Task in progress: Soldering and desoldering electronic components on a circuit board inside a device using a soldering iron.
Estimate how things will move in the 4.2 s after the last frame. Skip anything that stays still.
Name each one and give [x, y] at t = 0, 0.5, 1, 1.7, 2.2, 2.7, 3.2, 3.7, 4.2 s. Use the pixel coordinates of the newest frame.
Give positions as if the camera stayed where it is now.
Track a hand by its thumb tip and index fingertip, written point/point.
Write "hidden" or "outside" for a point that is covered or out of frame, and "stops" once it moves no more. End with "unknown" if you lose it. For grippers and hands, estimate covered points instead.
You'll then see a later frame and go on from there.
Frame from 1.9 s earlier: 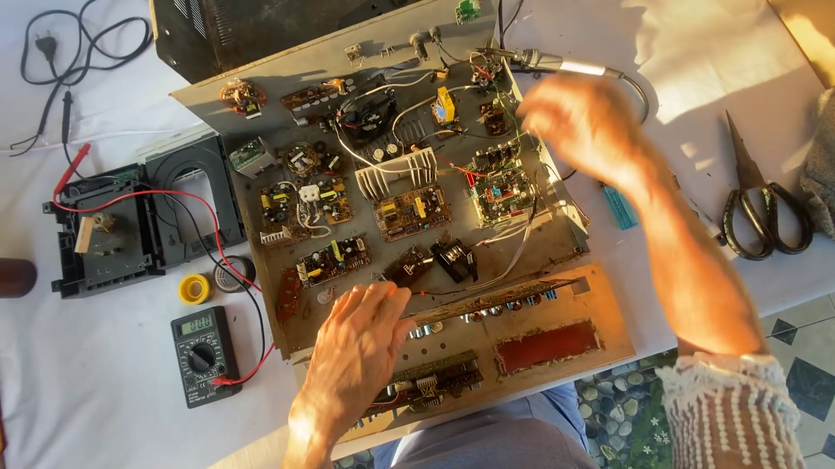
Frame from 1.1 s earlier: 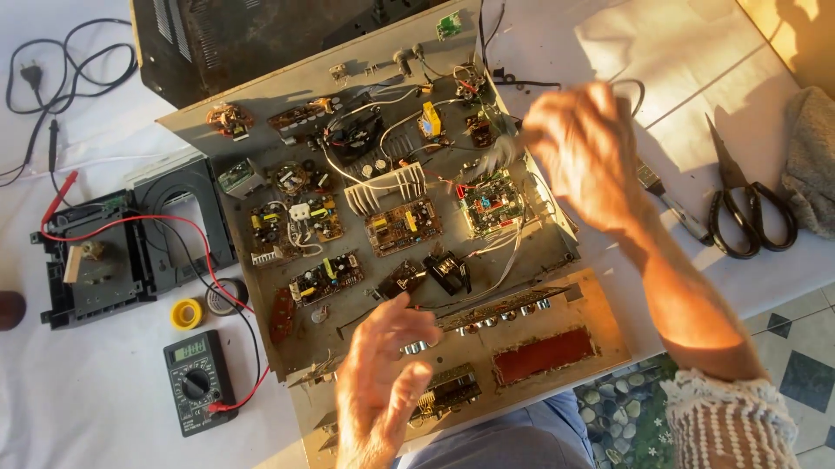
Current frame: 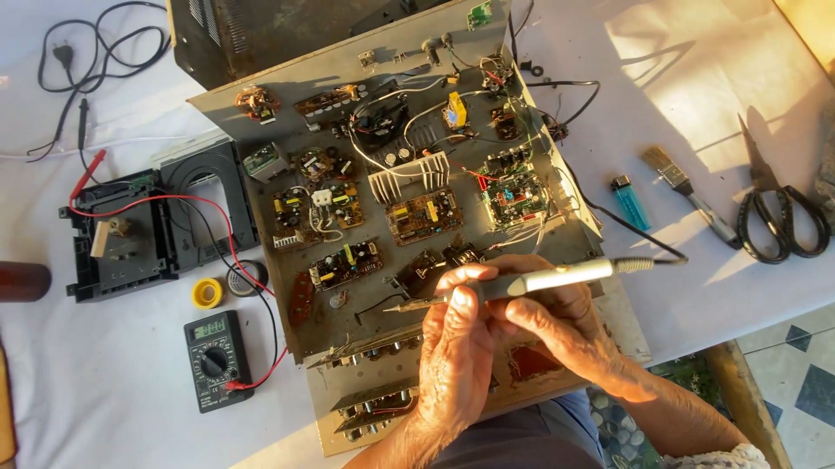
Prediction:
white and gray soldering iron: [519, 284] [524, 249] [436, 296] [331, 119] [339, 122] [345, 106] [332, 119] [343, 128] [315, 196]
left hand: [467, 297]/[494, 277] [632, 389]/[660, 339] [703, 366]/[731, 386] outside/[482, 440] unknown
right hand: [515, 301]/[485, 268] [558, 257]/[545, 234] [476, 269]/[424, 281] [324, 119]/[293, 114] [327, 124]/[308, 119] [353, 90]/[332, 90] [304, 134]/[303, 137] [311, 167]/[316, 152] [299, 208]/[297, 193]

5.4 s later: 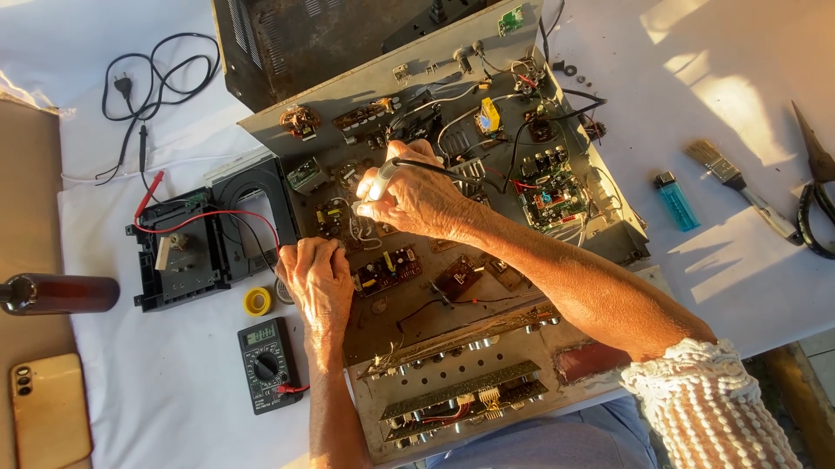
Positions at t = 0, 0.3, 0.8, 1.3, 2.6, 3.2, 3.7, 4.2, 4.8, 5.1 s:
white and gray soldering iron: [377, 188] [379, 181] [379, 182] [378, 184] [377, 185] [376, 195] [378, 198] [389, 172] [384, 183] [378, 197]
left hand: [340, 249]/[339, 247] [340, 248]/[339, 245] [338, 246]/[336, 245] [340, 247]/[336, 244] [341, 248]/[338, 249] [319, 224]/[320, 221] [320, 197]/[317, 182] [370, 248]/[369, 238] [375, 292]/[367, 265] [377, 293]/[367, 263]
right hand: [359, 200]/[374, 199] [371, 197]/[381, 196] [378, 197]/[396, 199] [375, 202]/[399, 198] [367, 194]/[394, 203] [371, 200]/[397, 208] [375, 215]/[398, 209] [385, 195]/[393, 189] [384, 212]/[407, 215] [381, 222]/[404, 220]

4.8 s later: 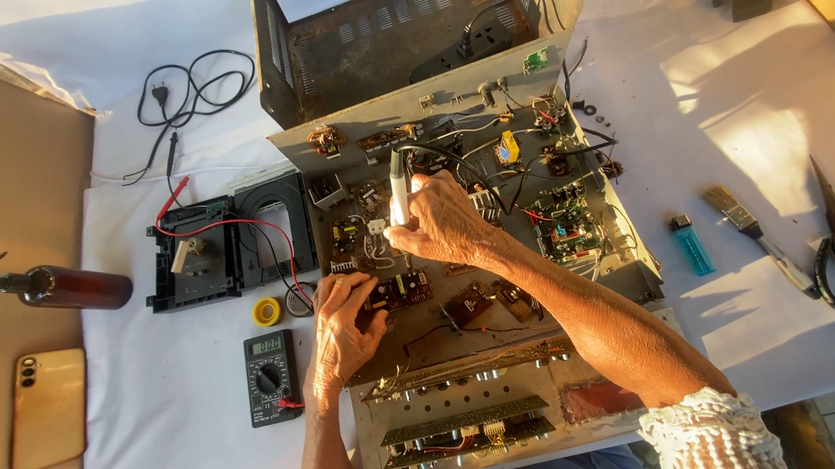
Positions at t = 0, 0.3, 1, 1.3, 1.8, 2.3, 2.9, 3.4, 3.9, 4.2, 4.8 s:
white and gray soldering iron: [401, 205] [394, 217] [398, 247] [435, 248] [433, 241] [401, 239] [419, 258] [418, 260] [420, 253] [420, 255] [427, 250]
right hand: [398, 233]/[420, 238] [395, 242]/[417, 242] [397, 256]/[415, 267] [413, 268]/[423, 262] [414, 260]/[431, 260] [392, 262]/[408, 258] [403, 279]/[420, 272] [404, 278]/[423, 265] [407, 273]/[423, 274] [407, 270]/[424, 273] [412, 280]/[435, 285]

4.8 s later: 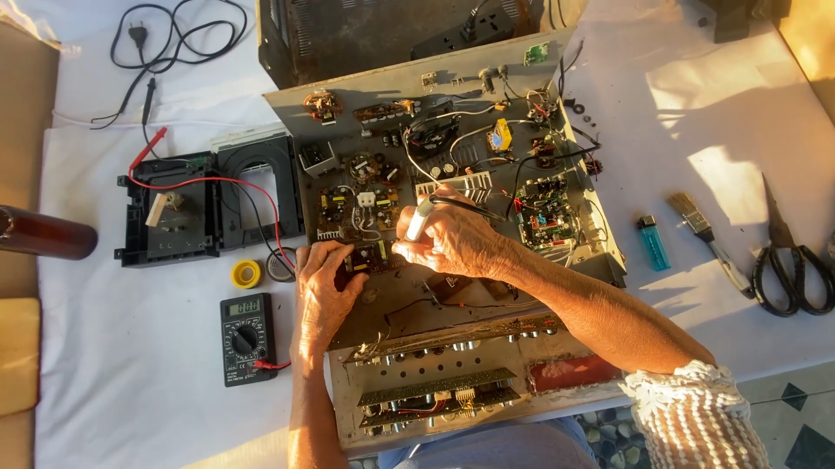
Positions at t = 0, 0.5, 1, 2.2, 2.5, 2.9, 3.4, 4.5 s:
white and gray soldering iron: [417, 224] [419, 228] [419, 227] [410, 238] [409, 239] [403, 252] [406, 247] [399, 251]

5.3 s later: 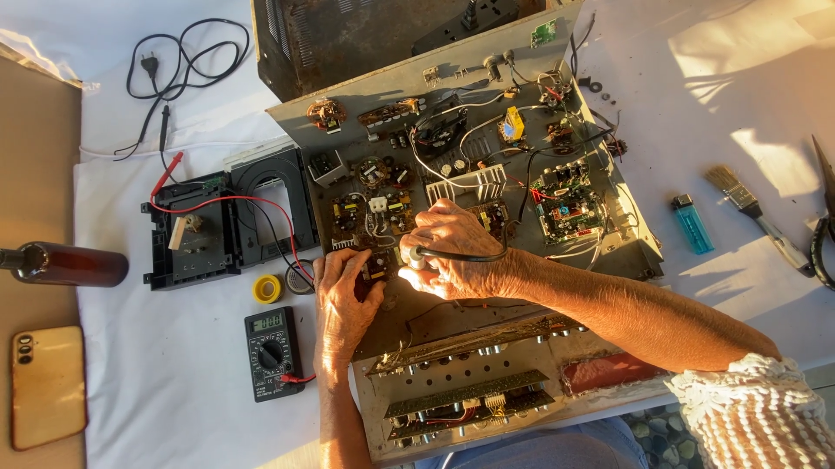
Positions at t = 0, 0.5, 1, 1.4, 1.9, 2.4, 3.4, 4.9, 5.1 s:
white and gray soldering iron: [416, 255] [424, 246] [428, 239] [423, 248] [421, 244] [423, 247] stops

